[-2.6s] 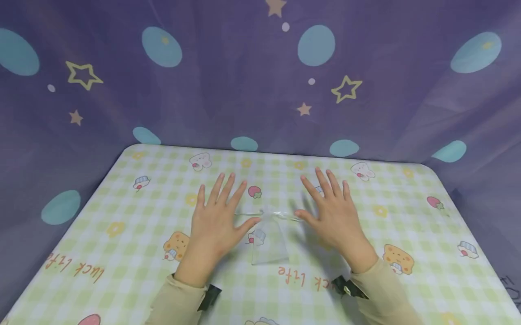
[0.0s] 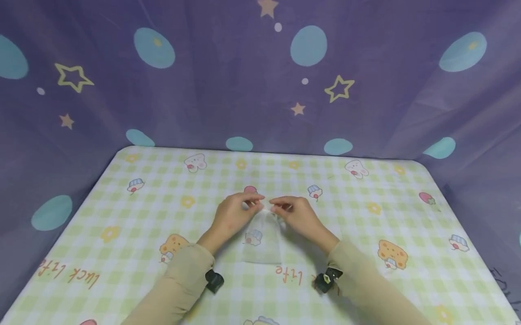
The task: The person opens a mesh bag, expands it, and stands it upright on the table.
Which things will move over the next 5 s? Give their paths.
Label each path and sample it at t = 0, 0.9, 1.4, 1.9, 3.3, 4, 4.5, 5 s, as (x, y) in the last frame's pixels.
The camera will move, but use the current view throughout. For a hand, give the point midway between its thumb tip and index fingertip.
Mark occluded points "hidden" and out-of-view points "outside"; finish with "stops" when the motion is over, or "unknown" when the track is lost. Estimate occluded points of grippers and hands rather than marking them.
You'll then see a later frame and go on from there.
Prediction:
sheer white mesh drawstring bag: (263, 235) (281, 226) (276, 221) (277, 219) (275, 217) (273, 227) (277, 221) (275, 222)
right hand: (265, 206) (273, 202) (273, 201) (276, 200) (285, 196) (287, 200) stops

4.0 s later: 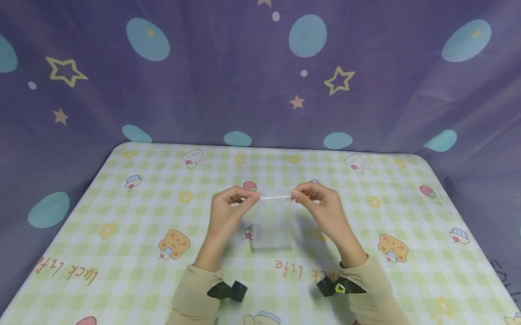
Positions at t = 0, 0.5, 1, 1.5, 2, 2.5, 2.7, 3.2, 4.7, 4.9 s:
sheer white mesh drawstring bag: (273, 222) (276, 216) (274, 216) (278, 211) (279, 220) (276, 214) (276, 217) (278, 211) (276, 209) (277, 215)

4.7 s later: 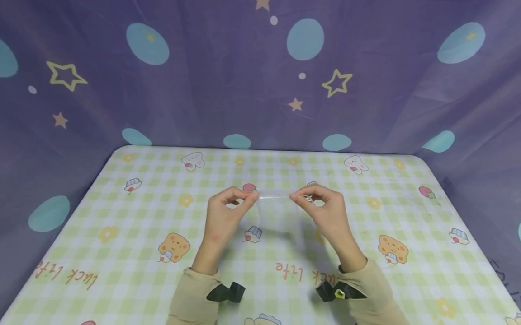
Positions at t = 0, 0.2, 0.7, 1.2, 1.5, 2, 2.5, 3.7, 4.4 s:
sheer white mesh drawstring bag: (276, 211) (276, 217) (278, 206) (273, 207) (281, 198) (275, 186) (289, 186) (278, 205) (280, 212)
left hand: (249, 197) (251, 196) (258, 202) (251, 196) (258, 198) (255, 196) (252, 191) (254, 200) (261, 207)
right hand: (287, 196) (287, 194) (290, 189) (284, 197) (293, 190) (286, 192) (296, 187) (296, 188) (288, 198)

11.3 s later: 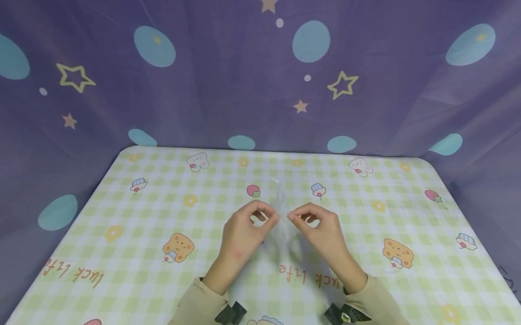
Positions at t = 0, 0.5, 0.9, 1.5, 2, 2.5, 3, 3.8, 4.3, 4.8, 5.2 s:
sheer white mesh drawstring bag: (282, 217) (280, 219) (284, 218) (282, 221) (285, 222) (285, 219) (283, 220) (281, 228) (287, 222) stops

